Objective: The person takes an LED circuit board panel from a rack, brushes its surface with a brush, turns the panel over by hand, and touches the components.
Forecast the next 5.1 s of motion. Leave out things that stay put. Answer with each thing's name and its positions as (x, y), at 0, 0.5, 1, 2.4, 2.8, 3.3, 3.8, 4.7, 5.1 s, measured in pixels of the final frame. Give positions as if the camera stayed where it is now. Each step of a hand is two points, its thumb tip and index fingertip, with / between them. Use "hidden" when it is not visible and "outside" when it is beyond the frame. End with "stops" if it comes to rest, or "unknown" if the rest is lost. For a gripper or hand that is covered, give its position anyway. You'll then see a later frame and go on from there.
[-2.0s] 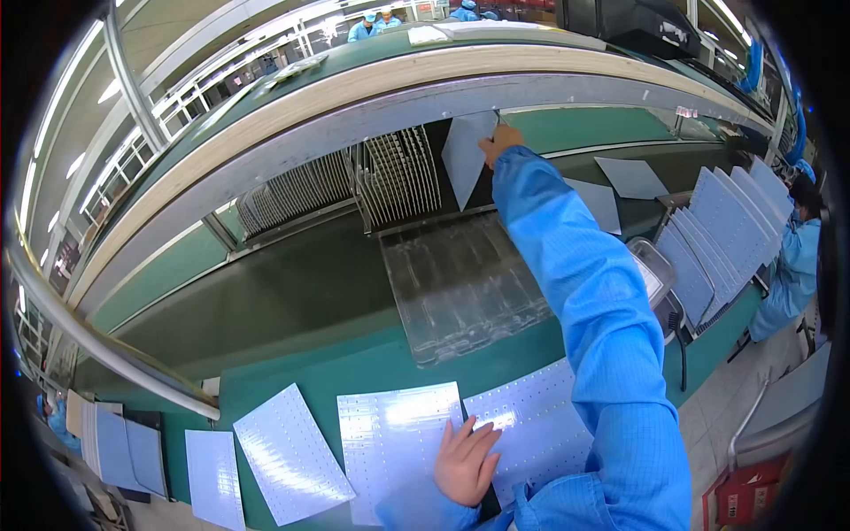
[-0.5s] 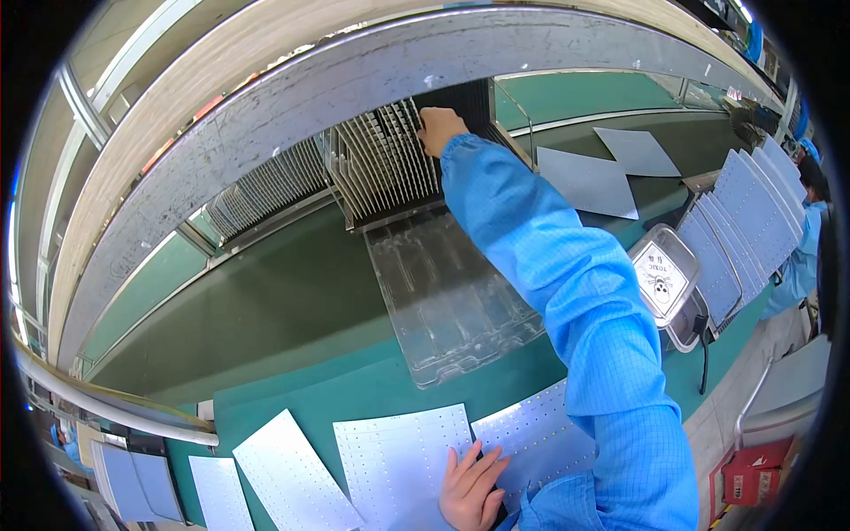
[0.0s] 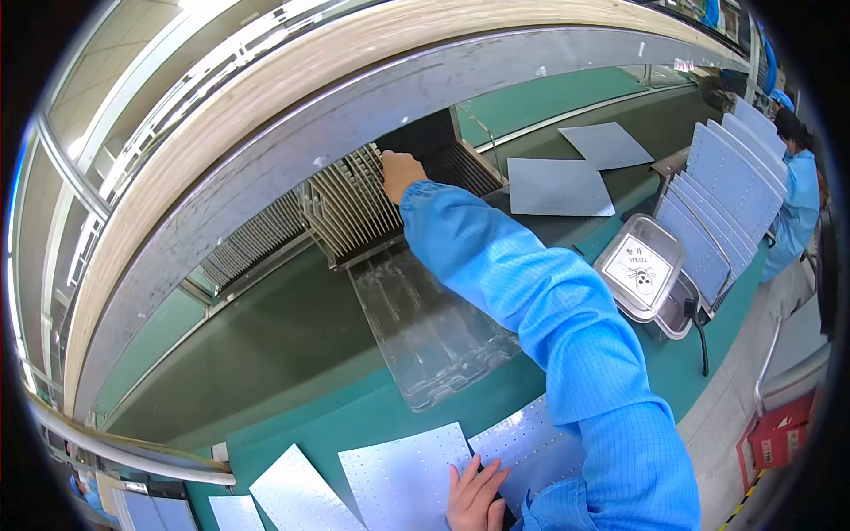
white LED circuit board panel: (558, 187) (558, 187) (558, 187) (539, 216) (386, 399) (362, 345) (409, 335) (407, 341) (403, 343)
black handheld brush: (700, 333) (700, 333) (700, 333) (700, 333) (700, 333) (694, 320) (704, 297) (650, 346) (426, 385)
left hand: (506, 498)/(502, 475) (505, 495)/(503, 472) (507, 493)/(506, 470) outside/(499, 519) (401, 453)/(381, 431) (341, 383)/(335, 361) (366, 365)/(364, 370) (382, 370)/(378, 383) (385, 370)/(379, 380)
right hand: (384, 169)/(389, 168) (395, 181)/(396, 174) (402, 178)/(406, 168) (607, 153)/(590, 144) (646, 371)/(577, 323) (697, 346)/(708, 327) (718, 313)/(715, 292) (659, 375)/(647, 342) (451, 416)/(429, 392)

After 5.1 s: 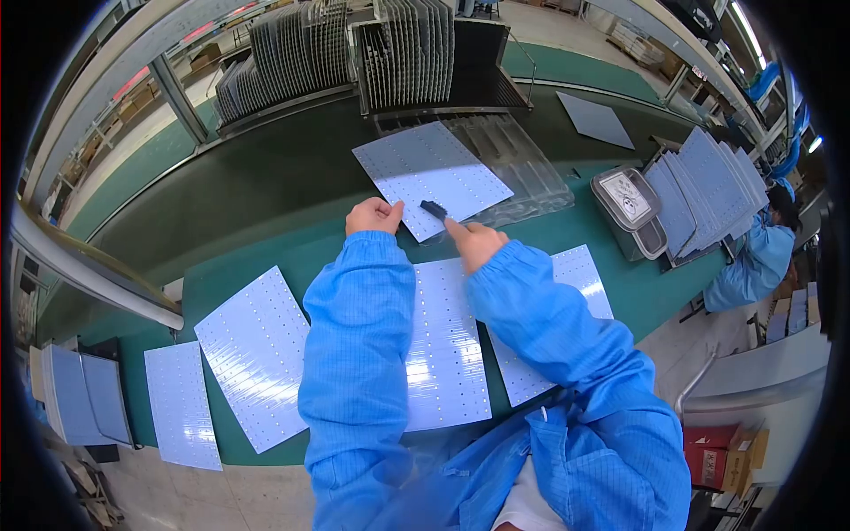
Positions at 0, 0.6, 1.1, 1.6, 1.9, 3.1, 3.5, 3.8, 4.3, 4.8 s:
black handheld brush: (444, 219) (439, 221) (426, 203) (438, 222) (400, 172) (403, 172) (402, 167) (414, 185) (410, 146) (437, 183)
right hand: (468, 247)/(450, 221) (461, 251)/(449, 227) (448, 236)/(439, 213) (454, 241)/(443, 219) (423, 206)/(415, 184) (415, 192)/(415, 178) (412, 182)/(408, 172) (429, 193)/(421, 175) (432, 159)/(422, 150) (460, 190)/(448, 181)

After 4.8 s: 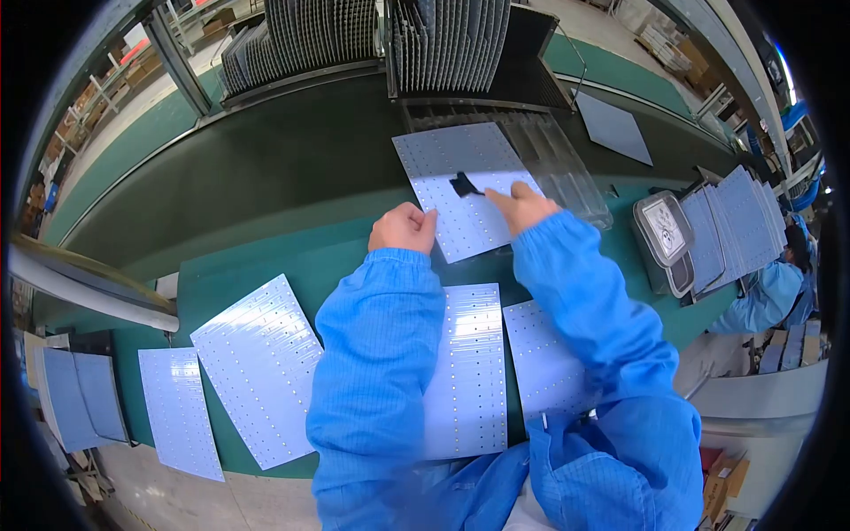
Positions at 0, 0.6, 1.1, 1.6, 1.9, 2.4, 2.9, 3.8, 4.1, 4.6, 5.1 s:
white LED circuit board panel: (469, 189) (475, 188) (476, 188) (476, 189) (473, 190) (444, 172) stops
white LED circuit board panel: (612, 127) (612, 127) (612, 127) (612, 127) (612, 127) (612, 127) (612, 127) (643, 124) (617, 102) (540, 187) (573, 195)
black handheld brush: (475, 191) (484, 204) (501, 242) (500, 264) (528, 259) (705, 256) (707, 272) (700, 276) (700, 280) (692, 281) (687, 244)
left hand: (433, 215)/(418, 229) (431, 216)/(418, 229) (426, 215)/(415, 228) (426, 213)/(415, 226) (425, 209)/(416, 222) (494, 113)/(487, 125) (598, 144)/(582, 131) (622, 123)/(619, 117) (557, 98)/(557, 90) (494, 122)/(508, 120) (548, 196)/(557, 173)
right hand: (499, 201)/(485, 188) (522, 235)/(497, 204) (528, 271)/(509, 238) (524, 293)/(510, 264) (563, 292)/(547, 264) (699, 295)/(704, 280) (716, 296)/(716, 279) (709, 306)/(710, 288) (708, 308)/(709, 293) (700, 305)/(702, 292) (693, 284)/(699, 257)

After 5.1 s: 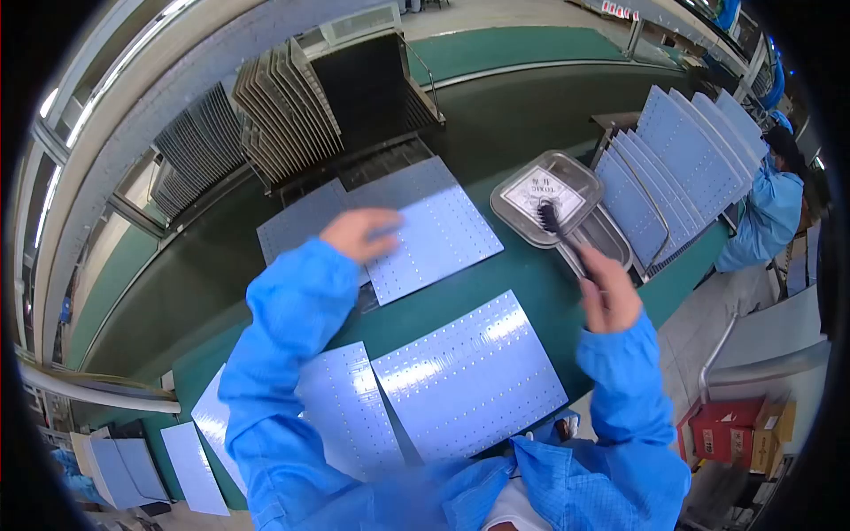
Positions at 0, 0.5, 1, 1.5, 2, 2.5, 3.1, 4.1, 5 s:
white LED circuit board panel: (422, 228) (413, 228) (413, 230) (412, 230) (411, 230) (400, 233) stops
black handheld brush: (563, 238) (470, 249) (474, 253) (463, 237) (476, 257) (430, 198) (448, 216) (419, 168) (432, 187)
left hand: (389, 244)/(396, 215) (400, 299)/(405, 277) (401, 298)/(405, 278) unknown
right hand: (590, 283)/(586, 248) (501, 260)/(481, 247) (502, 268)/(484, 252) (499, 258)/(480, 238) (509, 272)/(490, 258) (454, 215)/(448, 203) (472, 228)/(460, 215) (431, 180)/(434, 171) (431, 193)/(442, 185)

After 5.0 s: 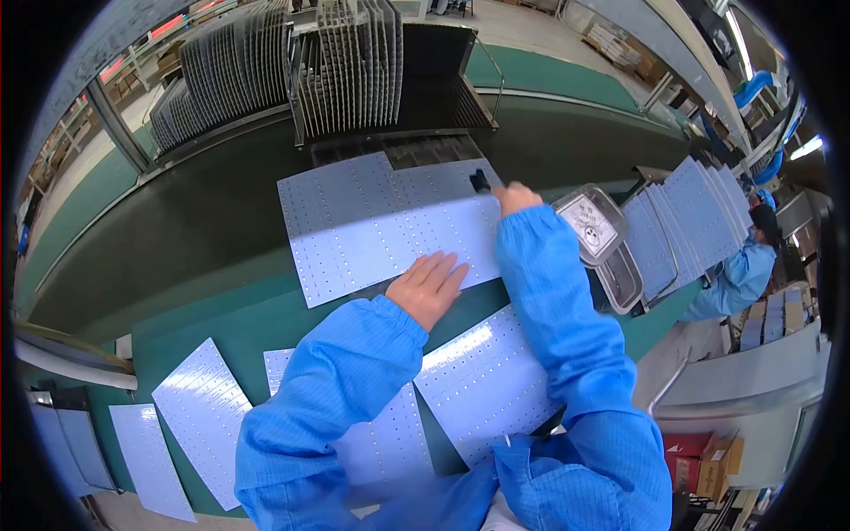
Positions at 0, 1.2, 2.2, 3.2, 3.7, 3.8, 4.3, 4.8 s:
white LED circuit board panel: (453, 223) (472, 222) stops
white LED circuit board panel: (489, 382) (489, 382) (490, 375) (495, 388) (485, 380) (481, 381) (472, 383) (465, 381)
black handheld brush: (487, 187) (612, 254) (651, 325) stops
left hand: (451, 289)/(464, 264) (454, 299)/(477, 277) (476, 477)/(468, 440) (438, 452)/(432, 453) (419, 433)/(415, 432) (419, 429)/(412, 428) (458, 488)/outside (502, 465)/(498, 506)
right hand: (486, 193)/(492, 188) (629, 283)/(627, 268) (589, 370)/(595, 359) (573, 383)/(588, 358) (566, 372)/(581, 348) (567, 376)/(582, 351) (567, 372)/(588, 352) (573, 363)/(594, 361)

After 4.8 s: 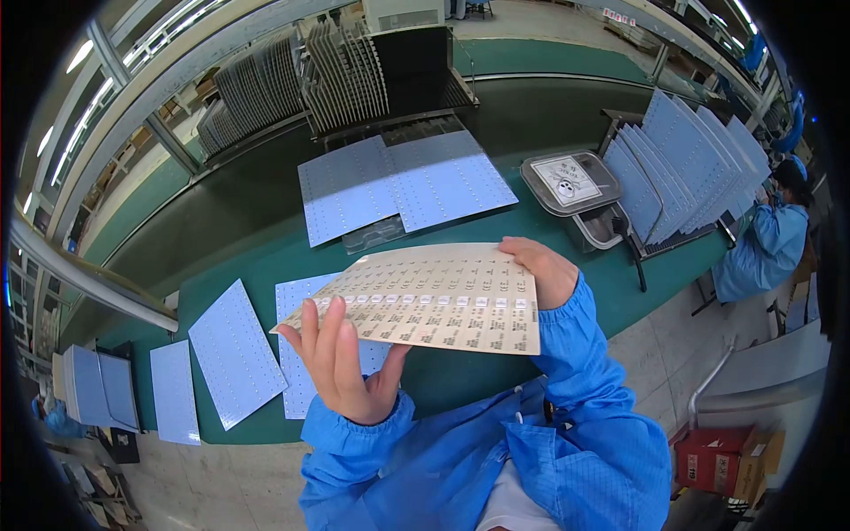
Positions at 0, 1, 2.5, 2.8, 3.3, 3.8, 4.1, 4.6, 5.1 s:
white LED circuit board panel: (425, 299) (388, 352) (386, 386) (389, 392) (383, 404) (375, 412) (371, 414) (364, 417) (362, 421)
left hand: (408, 337)/(347, 317) (320, 342)/(295, 341) (277, 349)/(289, 350) (275, 356)/(290, 353) (266, 364)/(283, 358) (263, 372)/(281, 365) (263, 376)/(280, 368) (256, 378)/(275, 366) (251, 382)/(272, 368)
right hand: (508, 266)/(519, 256) (480, 280)/(483, 248) (496, 290)/(500, 282) unknown

